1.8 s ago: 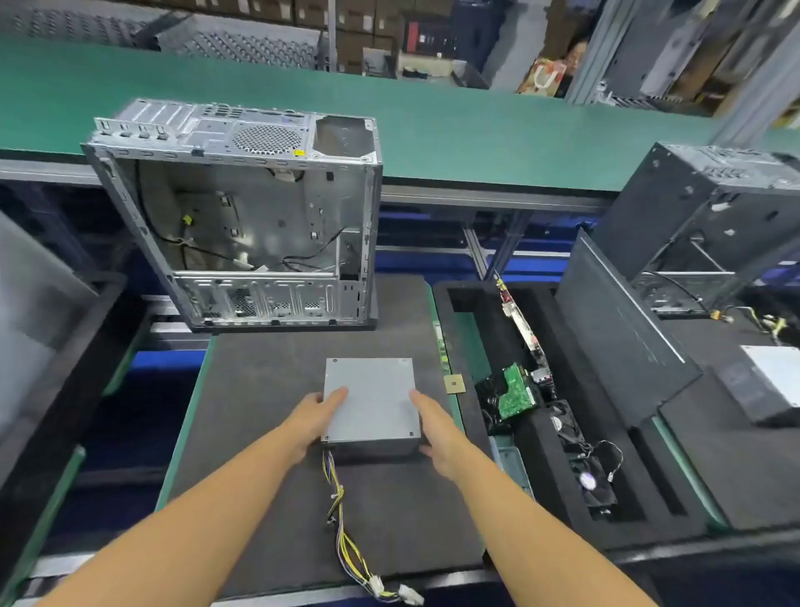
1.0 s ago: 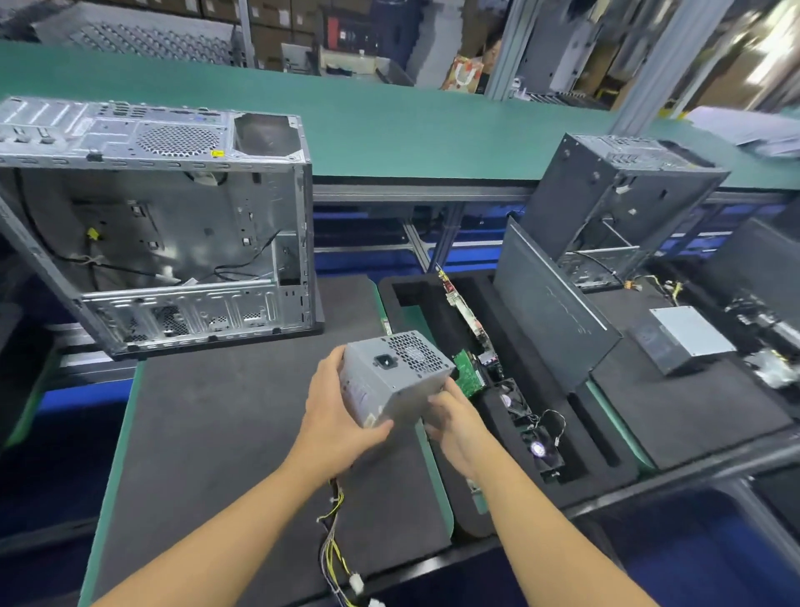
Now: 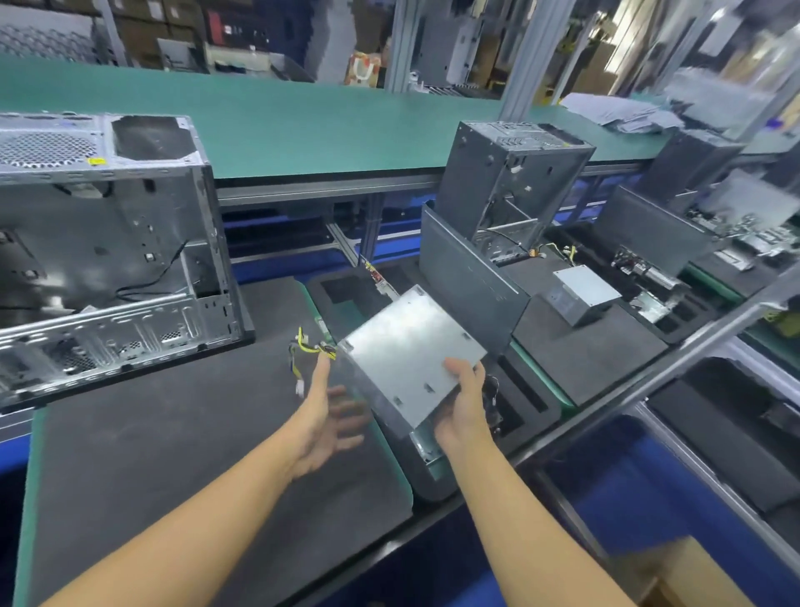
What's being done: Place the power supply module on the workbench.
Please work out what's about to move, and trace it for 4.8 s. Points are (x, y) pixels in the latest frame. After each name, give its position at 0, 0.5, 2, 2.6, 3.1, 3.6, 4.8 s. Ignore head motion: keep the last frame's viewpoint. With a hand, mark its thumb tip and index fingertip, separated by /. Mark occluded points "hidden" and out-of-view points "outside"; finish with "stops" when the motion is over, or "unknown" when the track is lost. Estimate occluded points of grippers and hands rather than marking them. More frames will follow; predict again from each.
gray power supply unit with cables: (410, 357) (423, 367) (365, 274) (349, 277) (350, 272) (345, 289) (361, 294)
left hand: (328, 353)/(357, 386) (437, 328)/(421, 300) (378, 257)/(327, 241) (320, 243)/(315, 232) (327, 232)/(324, 216) (327, 251)/(328, 240) (340, 277)/(351, 273)
right hand: (437, 366)/(451, 354) (468, 381)/(467, 369) (348, 291)/(386, 261) (336, 293)/(371, 250) (340, 290)/(363, 244) (337, 307)/(353, 268) (351, 302)/(351, 296)

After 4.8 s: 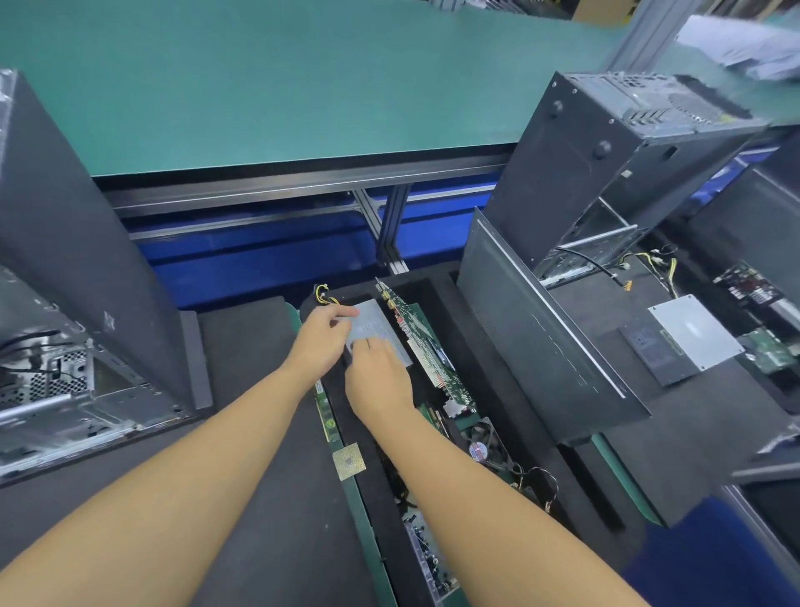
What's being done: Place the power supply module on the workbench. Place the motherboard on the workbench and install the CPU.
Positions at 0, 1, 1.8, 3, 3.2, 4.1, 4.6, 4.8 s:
gray power supply unit with cables: (375, 330) (372, 347) stops
green motherboard: (422, 348) (403, 299) (443, 325) outside outside outside outside outside
left hand: (344, 322)/(360, 314) (351, 358)/(370, 356) (346, 387)/(348, 391) outside outside outside (202, 540)/(226, 533) (237, 512)/(262, 501)
right hand: (358, 361)/(358, 348) (422, 319)/(423, 314) (486, 223)/(491, 254) (315, 556)/(325, 550) (288, 583)/(288, 586) (273, 583)/outside (365, 491)/(355, 458) (362, 476)/(343, 433)

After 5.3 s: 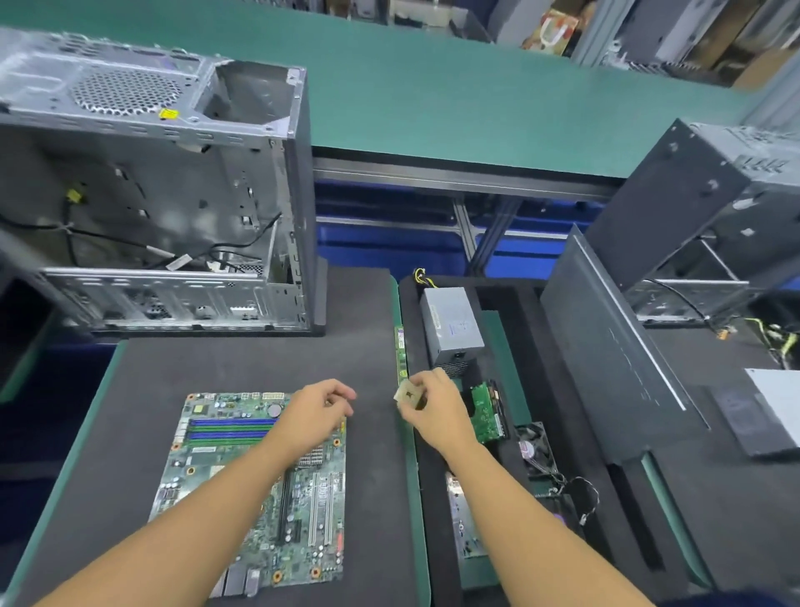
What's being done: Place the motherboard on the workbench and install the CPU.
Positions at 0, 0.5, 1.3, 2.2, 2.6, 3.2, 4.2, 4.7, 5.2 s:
square CPU chip: (409, 393) (259, 448) (213, 485) (222, 488) stops
left hand: (340, 404)/(354, 400) (245, 470)/(259, 428) (205, 506)/(217, 469) (217, 507)/(231, 470) (221, 505)/(234, 467) (212, 511)/(226, 468) (225, 508)/(225, 489) stops
right hand: (401, 401)/(407, 383) (255, 468)/(262, 435) (229, 513)/(247, 481) (243, 456)/(243, 457) (244, 453)/(246, 454) (243, 456)/(244, 452) (242, 462)/(239, 460) (235, 491)/(239, 498) (241, 509)/(274, 507)

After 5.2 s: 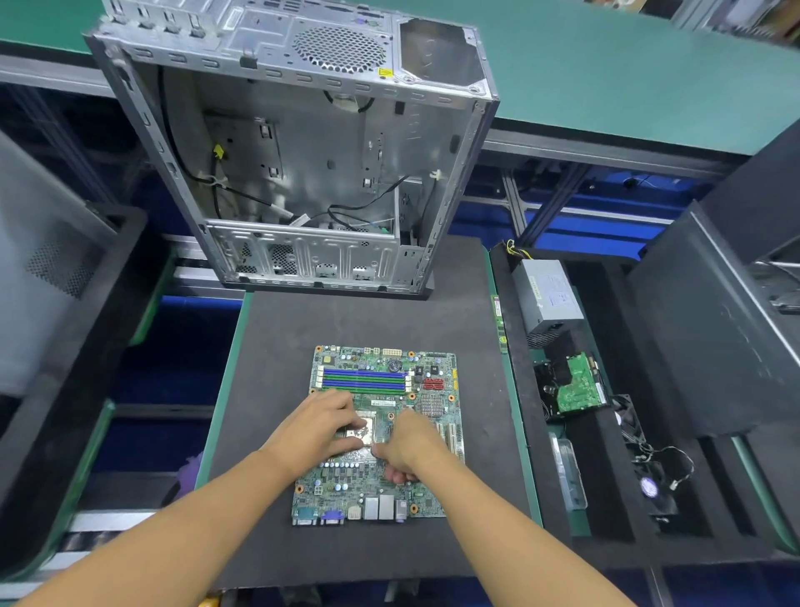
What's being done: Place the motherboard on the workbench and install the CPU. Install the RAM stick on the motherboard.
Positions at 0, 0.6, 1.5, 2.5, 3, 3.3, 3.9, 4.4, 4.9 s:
green RAM stick: (500, 323) (500, 323) (500, 323) (500, 323) (500, 323) (496, 322) (500, 321) (488, 315) (397, 360)
left hand: (364, 446)/(359, 431) (367, 445)/(371, 417) (328, 343)/(325, 351) (339, 326)/(338, 334) (467, 352)/(471, 353) (509, 355)/(490, 334) (504, 351)/(484, 332) (458, 282)/(458, 276) (368, 332)/(369, 331)
right hand: (374, 449)/(397, 450) (382, 442)/(394, 465) (430, 373)/(443, 397) (435, 361)/(437, 384) (520, 336)/(512, 322) (506, 310)/(499, 287) (507, 296)/(504, 286) (477, 280)/(477, 276) (374, 336)/(377, 320)

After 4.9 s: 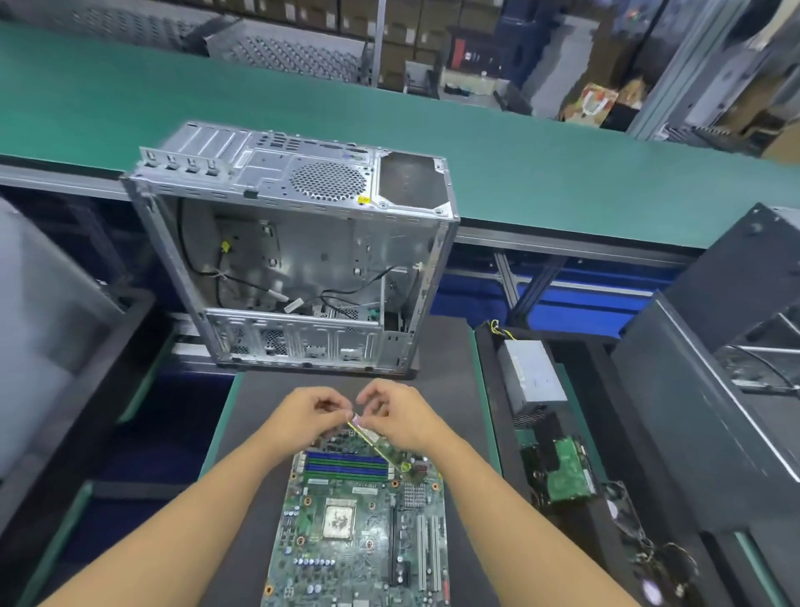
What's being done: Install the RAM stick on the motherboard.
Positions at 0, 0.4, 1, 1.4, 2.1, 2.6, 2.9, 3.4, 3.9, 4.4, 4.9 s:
green RAM stick: (378, 446) (343, 436) (345, 438) (345, 438) (347, 449) (347, 449) (347, 451) stops
left hand: (349, 417)/(350, 416) (302, 423)/(303, 428) (294, 428)/(296, 430) (295, 427)/(300, 425) (303, 446)/(306, 449) (302, 447)/(305, 450) (302, 448)/(306, 451) (302, 453)/(305, 457) (306, 448)/(306, 453) (320, 448)/(297, 448) (329, 449)/(301, 451)
right hand: (356, 421)/(358, 405) (374, 437)/(373, 437) (392, 443)/(388, 440) (389, 443)/(386, 444) (389, 455)/(390, 460) (391, 449)/(391, 455) (391, 449)/(391, 453) (390, 452)/(390, 455) (387, 447)/(398, 455) (371, 449)/(405, 466) (370, 450)/(403, 471)

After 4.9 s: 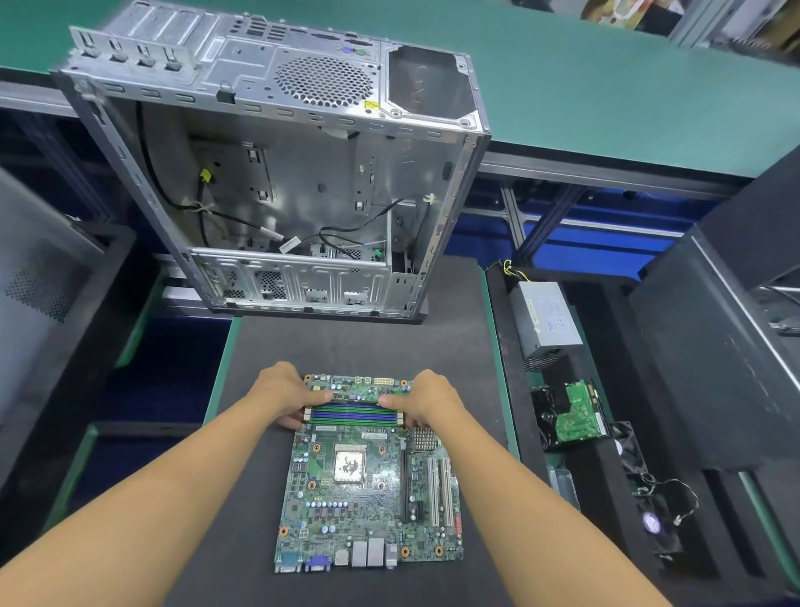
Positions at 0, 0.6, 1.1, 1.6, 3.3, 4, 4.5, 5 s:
left hand: (336, 396)/(307, 398) (335, 395)/(306, 402) (334, 395)/(299, 403) (332, 395)/(299, 399) (305, 405)/(306, 412) (318, 392)/(299, 401) (314, 393)/(298, 400) (328, 391)/(295, 403)
right hand: (378, 396)/(413, 416) (377, 399)/(410, 414) (380, 400)/(410, 417) (384, 400)/(409, 405) (410, 411)/(407, 411) (389, 396)/(408, 413) stops

